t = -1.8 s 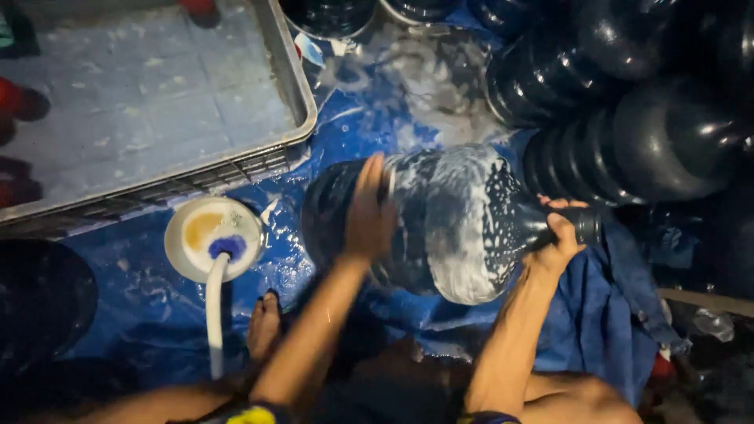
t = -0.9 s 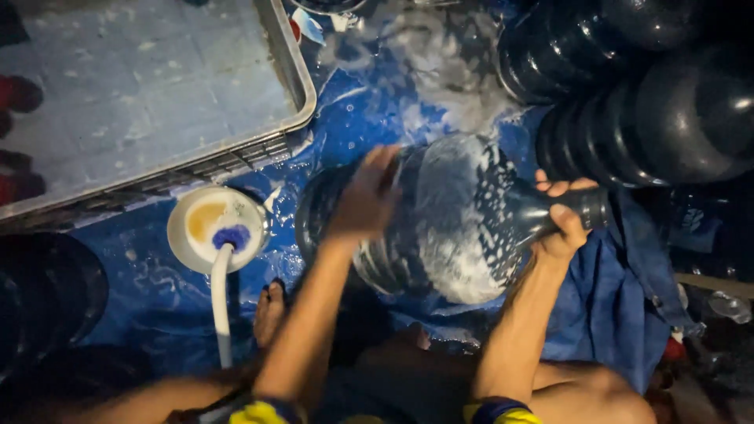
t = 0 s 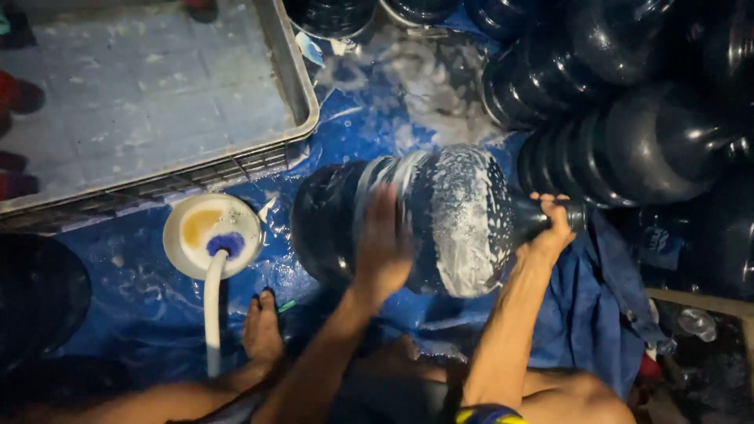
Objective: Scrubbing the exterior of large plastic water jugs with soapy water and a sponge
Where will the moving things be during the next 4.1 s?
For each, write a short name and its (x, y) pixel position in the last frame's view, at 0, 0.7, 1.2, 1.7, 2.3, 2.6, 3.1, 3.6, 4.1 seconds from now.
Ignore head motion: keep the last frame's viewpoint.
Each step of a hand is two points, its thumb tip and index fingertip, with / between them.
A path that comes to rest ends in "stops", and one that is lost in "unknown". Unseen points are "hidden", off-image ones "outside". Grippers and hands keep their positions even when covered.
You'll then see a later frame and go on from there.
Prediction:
large soapy plastic water jug: (422, 223) (421, 211) (416, 219) (417, 230) (417, 199) (420, 226) (411, 241) (419, 227) (435, 219)
small scrubbing sponge: hidden hidden (384, 160) (398, 183) (394, 147) (394, 200) hidden hidden hidden
left hand: (403, 218)/(396, 187) (404, 181)/(401, 148) (392, 159)/(387, 129) (411, 191)/(406, 160) (402, 169)/(399, 130) (408, 203)/(400, 171) (424, 171)/(424, 161) (411, 225)/(403, 192) (431, 239)/(427, 213)
right hand: (545, 204)/(558, 198) (545, 180)/(560, 190) (547, 210)/(556, 201) (553, 209)/(560, 213) (560, 205)/(562, 201) (562, 228)/(561, 229) (553, 235)/(559, 225) (567, 226)/(566, 227) (565, 236)/(560, 240)

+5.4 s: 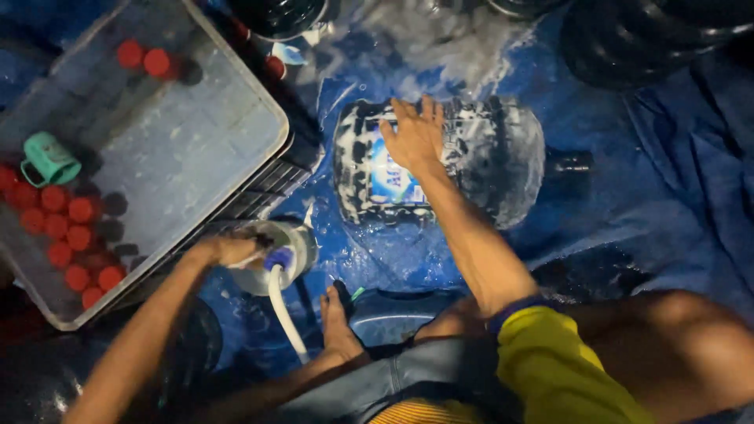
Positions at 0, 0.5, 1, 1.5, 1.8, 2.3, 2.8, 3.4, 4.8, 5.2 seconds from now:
large soapy plastic water jug: (448, 163) (448, 156) (437, 148) (423, 155) (435, 158) (452, 171) (450, 162) (453, 159) (457, 162) (457, 168)
small scrubbing sponge: (259, 243) (334, 186) hidden hidden hidden hidden hidden hidden hidden (352, 161)
left hand: (265, 255)/(262, 236) (342, 200)/(334, 164) (376, 183)/(356, 152) (372, 193)/(350, 164) (376, 203)/(353, 173) (379, 152)/(369, 118) (379, 171)/(374, 130) (379, 205)/(360, 171) (380, 212)/(366, 187) (365, 161)/(345, 129)
right hand: (380, 122)/(393, 102) (404, 104)/(390, 96) (415, 93)/(399, 88) (399, 172)/(393, 137) (397, 142)/(413, 115) (406, 162)/(411, 136) (404, 159)/(406, 133) (395, 129)/(398, 115) (398, 128)/(400, 111) (398, 139)/(399, 119)

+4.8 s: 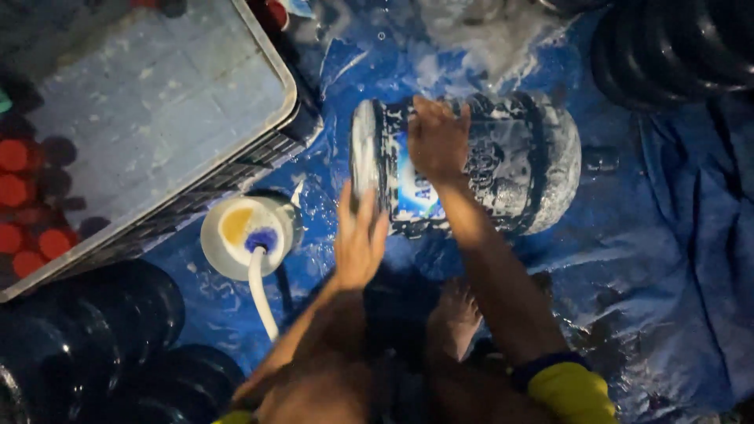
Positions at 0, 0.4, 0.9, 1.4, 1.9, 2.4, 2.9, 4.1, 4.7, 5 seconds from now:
large soapy plastic water jug: (469, 165) (473, 174) (470, 186) (446, 178) (427, 181) (435, 178) (460, 156) (468, 168) (468, 185) (467, 190)
small scrubbing sponge: hidden (362, 152) (365, 119) (368, 119) (371, 119) (374, 118) (357, 137) hidden hidden hidden
left hand: (383, 212)/(373, 183) (377, 154)/(358, 112) (370, 118)/(365, 87) (358, 175)/(350, 149) (376, 145)/(369, 124) (368, 110)/(361, 93) (379, 145)/(354, 123) (385, 210)/(375, 182) (385, 206)/(367, 159) (386, 205)/(358, 156)
right hand: (412, 116)/(415, 97) (414, 132)/(417, 109) (423, 175)/(426, 147) (426, 156)/(427, 128) (421, 153)/(426, 126) (418, 150)/(423, 123) (418, 113)/(421, 92) (408, 123)/(416, 96) (414, 156)/(419, 135) (464, 178)/(473, 156)

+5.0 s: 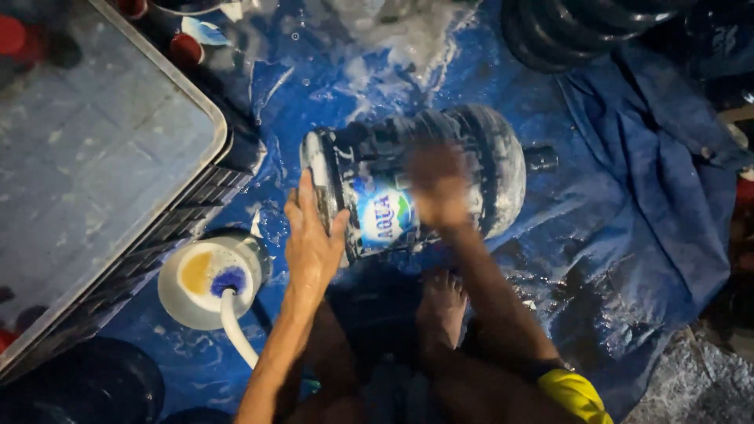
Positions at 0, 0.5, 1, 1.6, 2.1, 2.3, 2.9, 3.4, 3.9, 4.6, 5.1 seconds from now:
large soapy plastic water jug: (418, 181) (420, 191) (420, 160) (427, 182) (424, 180) (423, 169) (424, 175) (422, 184) (421, 194) (425, 197) (424, 190)
small scrubbing sponge: hidden (332, 239) (328, 233) (339, 142) (327, 145) (325, 152) (318, 185) (313, 214) (330, 147) hidden hidden
left hand: (343, 214)/(303, 173) (349, 245)/(317, 205) (346, 234)/(320, 208) (351, 150)/(333, 112) (347, 167)/(322, 121) (348, 178)/(338, 143) (338, 228)/(312, 197) (332, 211)/(297, 174) (347, 156)/(328, 128) (359, 189)/(341, 149) (375, 205)/(359, 163)
right hand: (413, 171)/(417, 148) (525, 153)/(519, 162) (540, 144)/(543, 139) (367, 170)/(369, 142) (371, 161)/(370, 135) (368, 142)/(367, 119) (368, 147)/(367, 122) (376, 178)/(373, 150) (393, 211)/(392, 181) (393, 236)/(394, 207) (393, 222)/(386, 193)

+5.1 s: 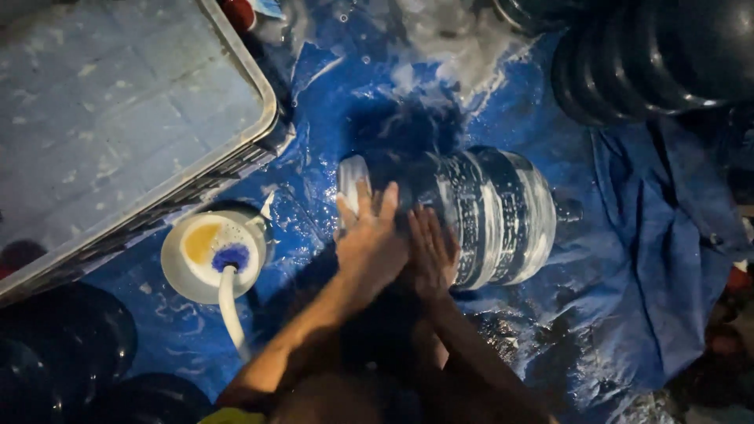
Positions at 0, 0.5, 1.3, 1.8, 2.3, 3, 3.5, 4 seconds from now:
large soapy plastic water jug: (448, 220) (453, 211) (421, 216) (423, 204) (437, 194) (456, 201) (436, 203) (460, 199)
small scrubbing sponge: hidden hidden (357, 202) (356, 207) (355, 213) (352, 233) (220, 233) (231, 235)
left hand: (396, 223)/(390, 178) (383, 244)/(379, 195) (359, 207)/(341, 182) (351, 222)/(340, 205) (378, 227)/(368, 196) (370, 252)/(356, 212) (228, 236)/(219, 224) (239, 243)/(221, 210)
right hand: (410, 244)/(410, 214) (406, 212)/(407, 183) (411, 222)/(414, 190) (410, 196)/(409, 167) (409, 177)/(412, 160) (552, 186)/(544, 183) (576, 203)/(565, 206) (611, 220)/(594, 211)

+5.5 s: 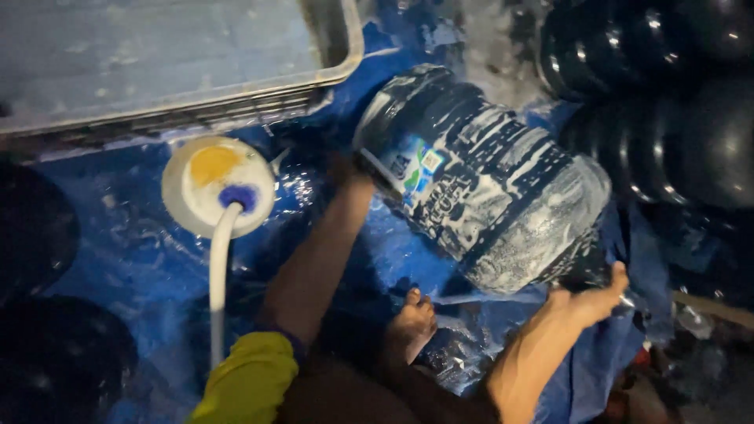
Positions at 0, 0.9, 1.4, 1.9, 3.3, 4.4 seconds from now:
large soapy plastic water jug: (485, 186) (478, 190) (467, 201) (467, 206) (472, 212) (490, 224)
small scrubbing sponge: hidden (289, 181) (371, 179) hidden (397, 150) (415, 158)
left hand: (343, 141)/(338, 149) (307, 191)/(298, 163) (394, 199)/(363, 127) (423, 176)/(391, 134) (422, 148)/(395, 122) (450, 169)/(431, 132)
right hand: (618, 261)/(611, 261) (624, 272)/(608, 271) (616, 277)/(624, 276) (609, 284)/(615, 281) (625, 283)/(614, 273) (660, 299)/(652, 287)

